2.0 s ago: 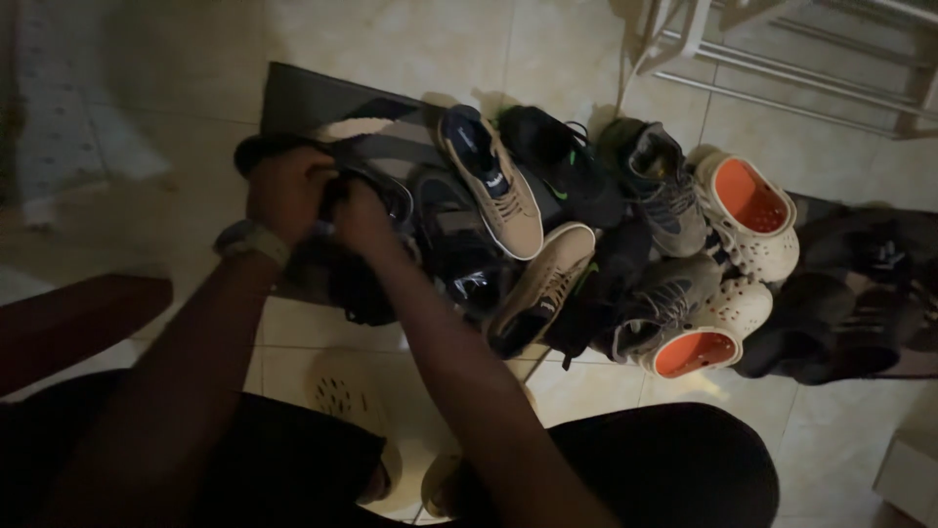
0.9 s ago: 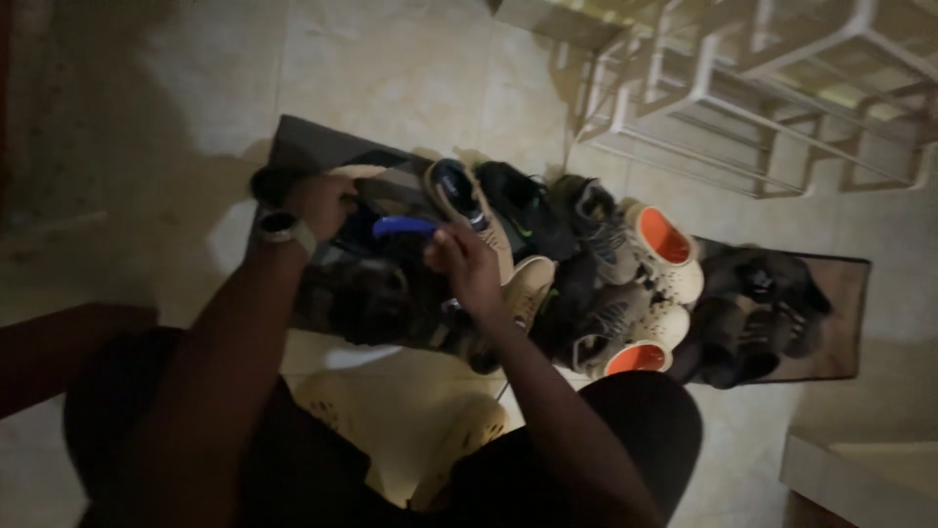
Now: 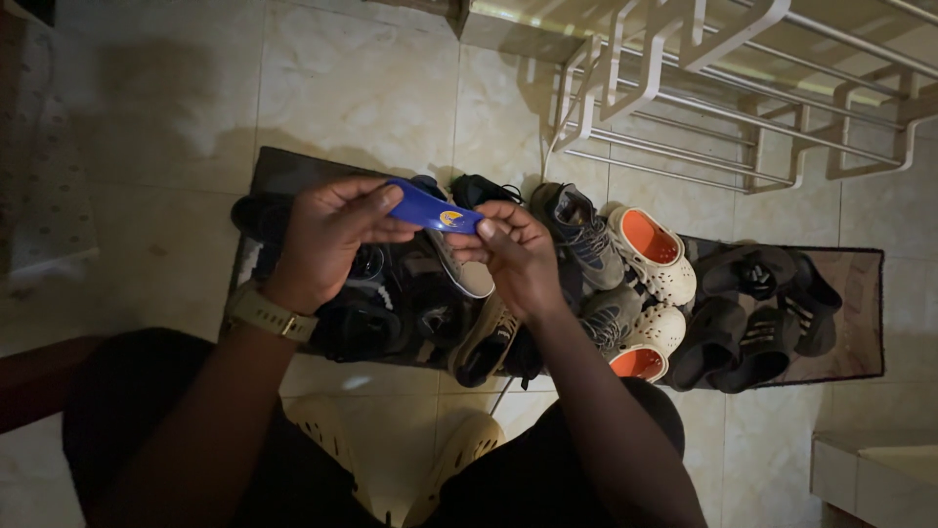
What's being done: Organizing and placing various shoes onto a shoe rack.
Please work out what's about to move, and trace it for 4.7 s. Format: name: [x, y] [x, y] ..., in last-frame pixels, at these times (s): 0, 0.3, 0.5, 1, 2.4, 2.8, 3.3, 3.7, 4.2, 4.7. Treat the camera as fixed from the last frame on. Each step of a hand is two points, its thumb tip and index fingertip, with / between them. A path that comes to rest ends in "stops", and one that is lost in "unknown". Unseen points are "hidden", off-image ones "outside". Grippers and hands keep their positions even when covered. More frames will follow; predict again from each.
blue plastic shoehorn: [434, 210] [440, 206] [445, 207] [444, 218] [428, 254] [432, 225] [428, 196] [443, 206] stops
left hand: [388, 189]/[403, 191] [377, 183]/[398, 187] [373, 184]/[390, 180] [408, 211]/[409, 180] [361, 362]/[359, 319] [357, 347]/[351, 307] [326, 279]/[313, 271] [299, 262]/[288, 251] [325, 255]/[290, 218] [302, 255]/[282, 208]
right hand: [488, 221]/[480, 211] [497, 220]/[484, 205] [502, 218]/[489, 205] [498, 222]/[486, 208] [448, 222]/[441, 224] [454, 209]/[449, 211] [449, 192]/[454, 195] [469, 210]/[482, 204] [350, 244]/[341, 243] [322, 249]/[320, 230]

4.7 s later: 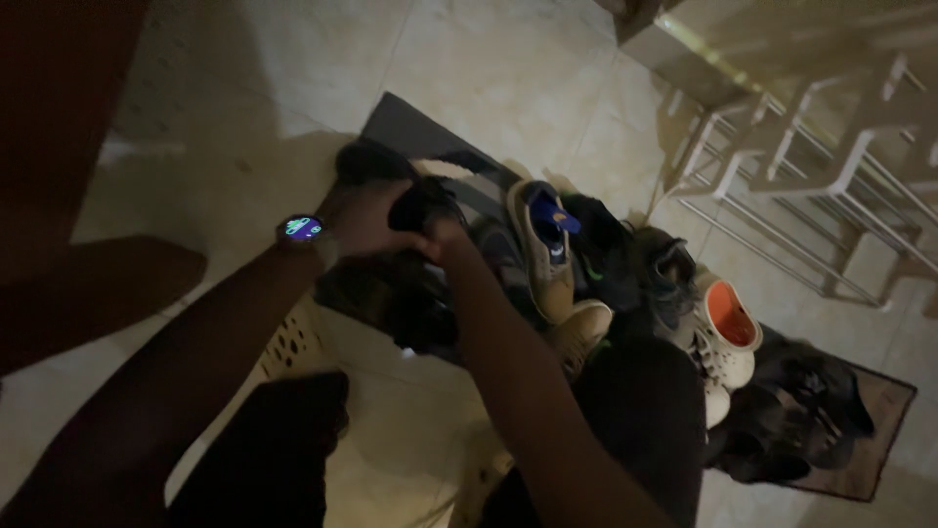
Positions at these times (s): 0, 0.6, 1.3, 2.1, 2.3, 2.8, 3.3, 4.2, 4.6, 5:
black sock: hidden hidden hidden [487, 264] [539, 285] [670, 309] [679, 311] [719, 387] [716, 366] [724, 372]
left hand: [413, 234]/[406, 177] [393, 179]/[407, 157] [387, 187]/[404, 156] [381, 184]/[403, 154] [371, 217]/[405, 165] [683, 273]/[661, 209] [691, 362]/[685, 287] [717, 409]/[776, 366] [733, 396]/[709, 356] [767, 428]/[709, 397]
right hand: [410, 221]/[413, 200] [396, 217]/[400, 194] [422, 216]/[428, 197] [529, 277]/[519, 261] [586, 300]/[576, 274] [745, 412]/[672, 373] [695, 338]/[748, 312] [689, 399]/[729, 354] [760, 331]/[739, 313] [774, 319]/[741, 297]

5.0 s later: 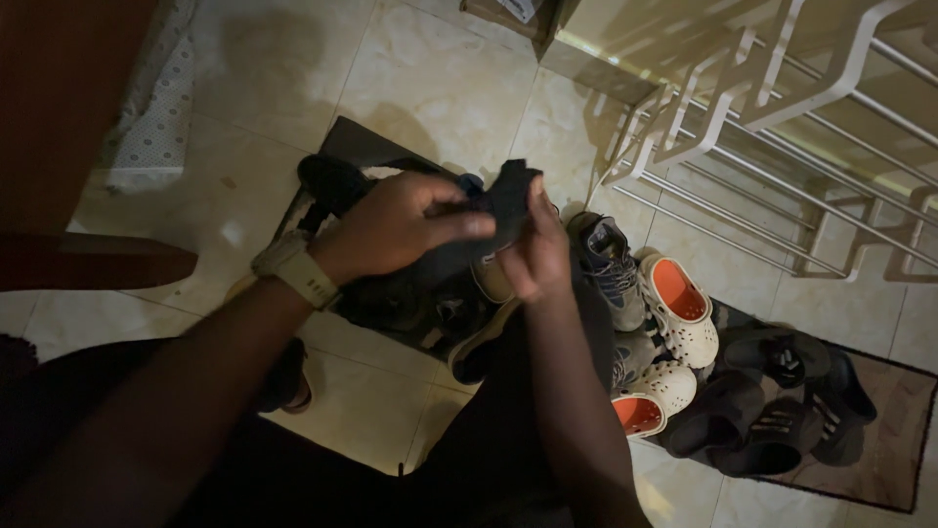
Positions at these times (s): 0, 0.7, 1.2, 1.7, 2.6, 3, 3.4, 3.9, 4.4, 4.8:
black sock: [491, 220] [434, 176] [318, 123] [408, 211] [514, 194] [405, 186] [376, 175] [436, 226] [352, 214] [366, 211]
left hand: [484, 229]/[470, 234] [413, 188]/[419, 198] [316, 143]/[311, 87] [408, 240]/[425, 195] [377, 204]/[367, 184] [360, 209]/[363, 187] [333, 193]/[348, 175] stops
right hand: [541, 183]/[517, 173] [574, 176]/[568, 168] [434, 216]/[409, 222] [386, 257]/[408, 180] [561, 175]/[516, 155] [406, 195]/[406, 168] [379, 173]/[378, 178] [438, 236]/[443, 217] [365, 228]/[370, 214] [360, 215]/[362, 207]

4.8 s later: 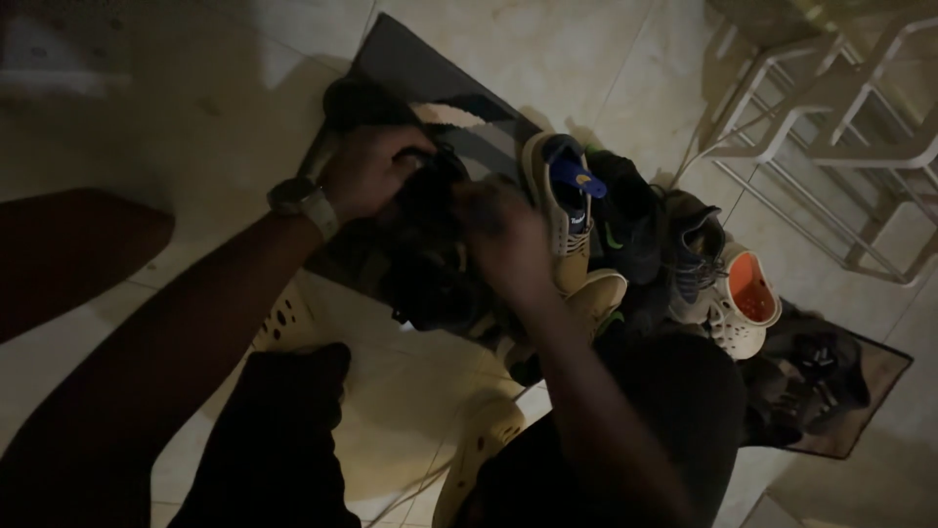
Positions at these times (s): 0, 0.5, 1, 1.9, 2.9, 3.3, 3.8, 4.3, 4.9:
black sock: [472, 211] [412, 255] [412, 267] [520, 279] [575, 195] [587, 196] [423, 185] [413, 185] hidden
left hand: [415, 155]/[431, 147] [417, 150]/[429, 146] [419, 149]/[429, 146] [412, 132]/[426, 142] [408, 148]/[420, 150] [408, 156]/[418, 151] [412, 150]/[419, 145] [403, 142]/[410, 135] [407, 182]/[409, 147]
right hand: [465, 217]/[465, 203] [420, 218]/[409, 220] [431, 230]/[423, 227] [511, 289]/[509, 277] [577, 212]/[564, 179] [574, 218]/[576, 173] [435, 207]/[443, 205] [417, 201]/[410, 184] [416, 186]/[412, 158]

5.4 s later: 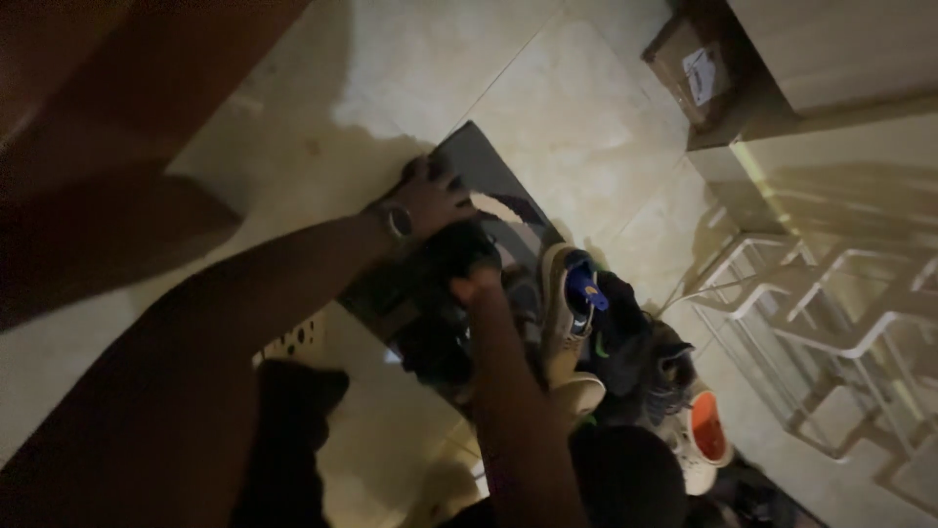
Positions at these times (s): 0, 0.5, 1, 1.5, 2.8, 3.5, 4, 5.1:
blue plastic shoehorn: [589, 290] [589, 290] [589, 290] [589, 290] [584, 284] [599, 274] [614, 279] hidden
left hand: [458, 217]/[476, 207] [428, 224]/[467, 202] [450, 207]/[475, 198] [460, 208]/[480, 196] [437, 199]/[465, 191] [425, 209]/[468, 186] [434, 201]/[469, 182] [442, 207]/[472, 184]
right hand: [476, 246]/[463, 234] [490, 242]/[477, 224] [489, 279]/[471, 263] [482, 280]/[462, 266] [611, 302]/[617, 287] [629, 311]/[625, 297] [638, 328]/[633, 311] [476, 254]/[501, 259]

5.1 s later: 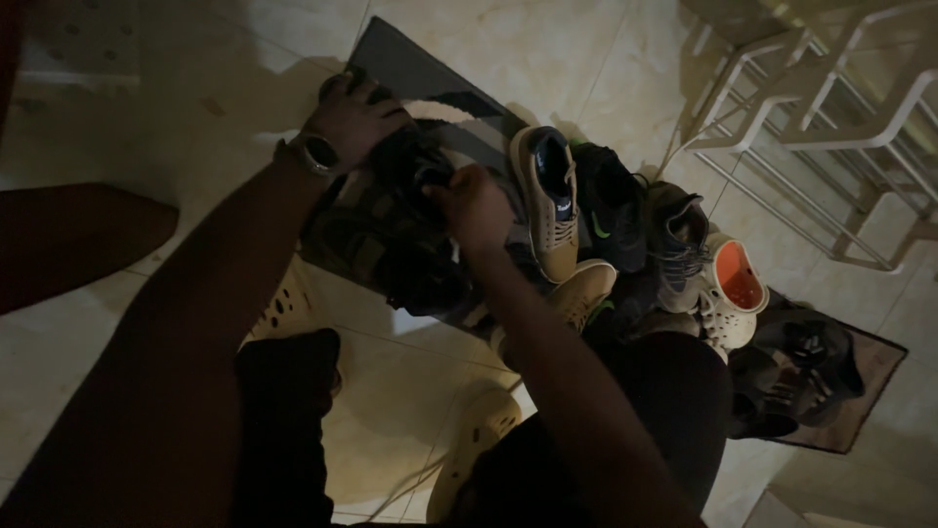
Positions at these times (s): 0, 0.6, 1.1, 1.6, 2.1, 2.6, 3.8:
glossy black sneaker: [399, 153] [405, 150] [412, 140] [650, 154] [750, 358] [722, 424] [858, 494]
left hand: [384, 154]/[406, 116] [371, 146]/[401, 86] [350, 154]/[368, 20] [537, 179]/outside [694, 313]/[719, 329] [642, 331]/[687, 344] [852, 426]/[853, 309]
right hand: [429, 193]/[459, 188] [422, 227]/[462, 173] [444, 210]/[486, 172] [787, 240]/[801, 157] outside outside outside

